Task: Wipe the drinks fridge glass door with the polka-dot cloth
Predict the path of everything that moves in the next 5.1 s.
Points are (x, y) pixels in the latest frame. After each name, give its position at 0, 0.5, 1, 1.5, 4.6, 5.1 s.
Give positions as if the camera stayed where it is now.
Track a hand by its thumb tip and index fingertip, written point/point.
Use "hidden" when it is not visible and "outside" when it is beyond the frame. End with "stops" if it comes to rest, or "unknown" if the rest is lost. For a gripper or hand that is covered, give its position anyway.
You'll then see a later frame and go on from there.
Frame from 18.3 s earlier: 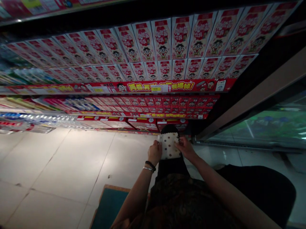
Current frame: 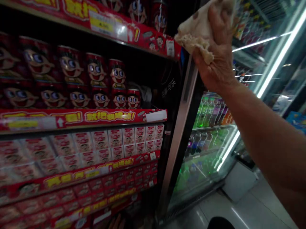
polka-dot cloth: (203, 31) (177, 153) (166, 199) (169, 200) hidden (177, 164)
right hand: (198, 51)/(192, 41) (176, 165)/(169, 159) (166, 212)/(161, 202) (169, 216)/(164, 208) (205, 209)/(206, 194) (220, 225)/(220, 218)

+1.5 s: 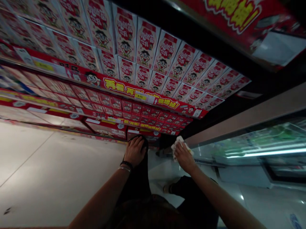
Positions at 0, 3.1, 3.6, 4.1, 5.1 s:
polka-dot cloth: (180, 148) hidden (225, 132) outside hidden
right hand: (176, 156)/(174, 150) (210, 172)/(216, 164) (211, 183)/(212, 180) (214, 183)/(215, 181) (216, 183)/(217, 183)

